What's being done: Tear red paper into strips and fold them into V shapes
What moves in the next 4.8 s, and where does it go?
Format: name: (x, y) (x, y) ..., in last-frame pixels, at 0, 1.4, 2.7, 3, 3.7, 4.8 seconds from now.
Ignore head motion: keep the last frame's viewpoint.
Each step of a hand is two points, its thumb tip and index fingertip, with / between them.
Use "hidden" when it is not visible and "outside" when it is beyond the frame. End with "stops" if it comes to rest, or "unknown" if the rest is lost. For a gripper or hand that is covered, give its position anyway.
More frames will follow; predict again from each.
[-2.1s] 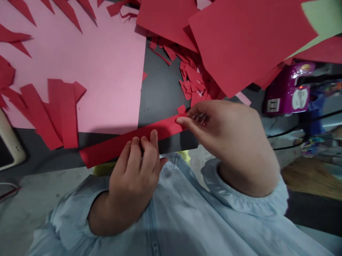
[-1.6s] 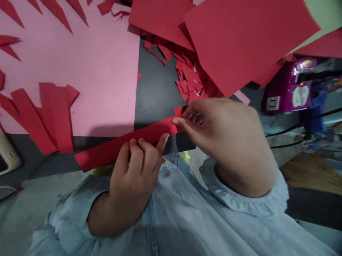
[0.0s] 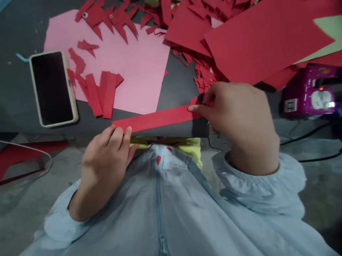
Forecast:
long red paper strip: (156, 119) (164, 149) (168, 140) (151, 121) (152, 108) (170, 170)
left hand: (133, 144)/(130, 130) (124, 151)/(106, 107) (140, 139)/(121, 151) unknown
right hand: (191, 107)/(204, 108) (172, 163)/(178, 162) (172, 142)/(185, 137) (189, 132)/(193, 116) (197, 104)/(200, 104) (170, 184)/(156, 157)

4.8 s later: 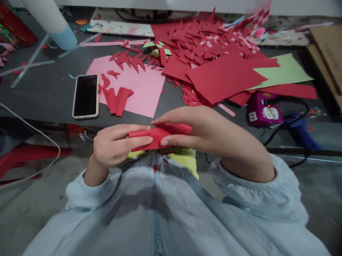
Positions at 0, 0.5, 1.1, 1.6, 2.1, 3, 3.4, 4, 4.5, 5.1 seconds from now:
long red paper strip: (159, 135) (158, 131) (153, 127) (159, 142) (150, 141) (162, 147) (173, 147) (157, 127) (151, 117) (161, 113)
left hand: (135, 142)/(155, 145) (130, 137)/(138, 114) (142, 130)/(143, 125) (146, 122)/(144, 123) (155, 115)/(149, 121) (147, 118)/(145, 122) (158, 123)/(158, 120) (147, 105)/(141, 108) (127, 94)/(119, 96) (130, 93)/(127, 92)
right hand: (159, 142)/(152, 131) (158, 132)/(161, 134) (157, 126)/(157, 127) (149, 130)/(147, 136) (148, 125)/(149, 133) (155, 129)/(156, 136) (166, 130)/(166, 137) (165, 131)/(165, 137) (179, 132)/(180, 138) (187, 133)/(185, 137)

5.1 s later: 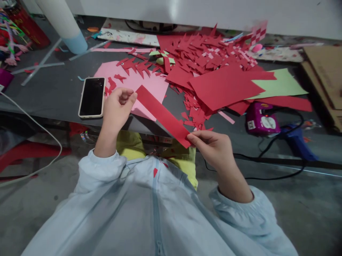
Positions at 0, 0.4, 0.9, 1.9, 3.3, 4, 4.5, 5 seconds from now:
long red paper strip: (164, 117) (154, 129) (163, 144) (167, 153) (168, 146) (166, 140) (168, 140) (164, 131)
left hand: (135, 96)/(133, 95) (146, 108)/(140, 93) (167, 127)/(164, 120) (170, 124)/(164, 123) (166, 123)/(161, 120) (167, 125)/(162, 122) (164, 123)/(160, 122) (165, 123)/(160, 121)
right hand: (188, 137)/(186, 140) (183, 137)/(176, 141) (165, 126)/(168, 120) (166, 120)/(168, 120) (167, 118)/(168, 118) (168, 120)/(169, 119) (168, 120)/(170, 120) (167, 123)/(169, 123)

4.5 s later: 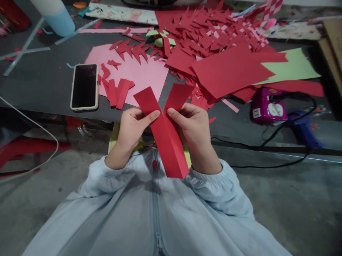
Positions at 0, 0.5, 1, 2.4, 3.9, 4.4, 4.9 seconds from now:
long red paper strip: (167, 132) (163, 122) (167, 121) (168, 112) (188, 94) (179, 127) (176, 139)
left hand: (163, 113)/(158, 112) (163, 114)/(158, 111) (167, 119)/(162, 116) (167, 123)/(163, 117) (192, 157)/(186, 154) (172, 130)/(172, 133) (169, 123)/(162, 124)
right hand: (167, 110)/(169, 110) (166, 114)/(168, 113) (169, 111)/(171, 112) (169, 112)/(171, 114) (215, 83)/(212, 93) (180, 120)/(197, 123) (167, 129)/(173, 127)

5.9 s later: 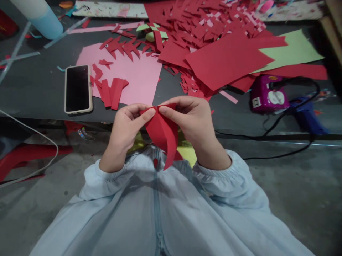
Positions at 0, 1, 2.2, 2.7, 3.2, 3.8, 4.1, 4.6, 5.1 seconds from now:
long red paper strip: (163, 132) (158, 124) (158, 121) (156, 118) (158, 113) (162, 114) (161, 113) (167, 109) (173, 110)
narrow red paper strip: hidden hidden hidden hidden hidden hidden hidden (138, 98) (141, 105)
left hand: (160, 111)/(153, 112) (158, 111)/(154, 108) (157, 109)/(152, 108) (156, 107)/(152, 107) (159, 111)/(154, 110) (157, 108)/(153, 109) (157, 110)/(153, 109) (150, 105)/(146, 106) (141, 98)/(144, 105)
right hand: (158, 110)/(160, 109) (157, 112)/(159, 110) (160, 109)/(162, 106) (158, 109)/(160, 108) (159, 112)/(160, 109) (161, 107)/(163, 106) (160, 111)/(160, 111) (164, 107)/(166, 109) (177, 102)/(174, 109)

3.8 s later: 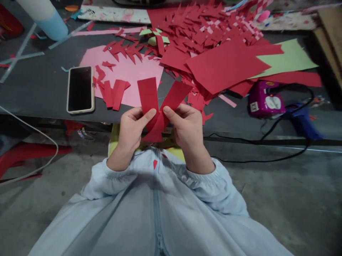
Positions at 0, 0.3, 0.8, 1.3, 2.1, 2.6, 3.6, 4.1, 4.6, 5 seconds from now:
long red paper strip: (163, 115) (163, 114) (169, 110) (174, 111) (247, 131) (242, 113) (155, 114) stops
narrow red paper strip: hidden hidden (140, 100) (142, 107) (186, 81) (193, 59) (189, 65) stops
left hand: (159, 109)/(154, 110) (158, 111)/(154, 110) (152, 106)/(147, 108) (143, 99)/(145, 106) (196, 70)/(189, 80) (195, 63)/(199, 65) (126, 112)/(119, 103) (132, 128)/(133, 120) (130, 126)/(133, 123) (128, 129)/(134, 124)
right hand: (163, 108)/(164, 108) (161, 112)/(162, 112) (165, 109)/(167, 111) (178, 103)/(175, 110) (263, 114)/(253, 133) (255, 103)/(236, 112) (172, 113)/(176, 109) (172, 109)/(171, 108) (162, 113)/(162, 114) (150, 124)/(145, 119)

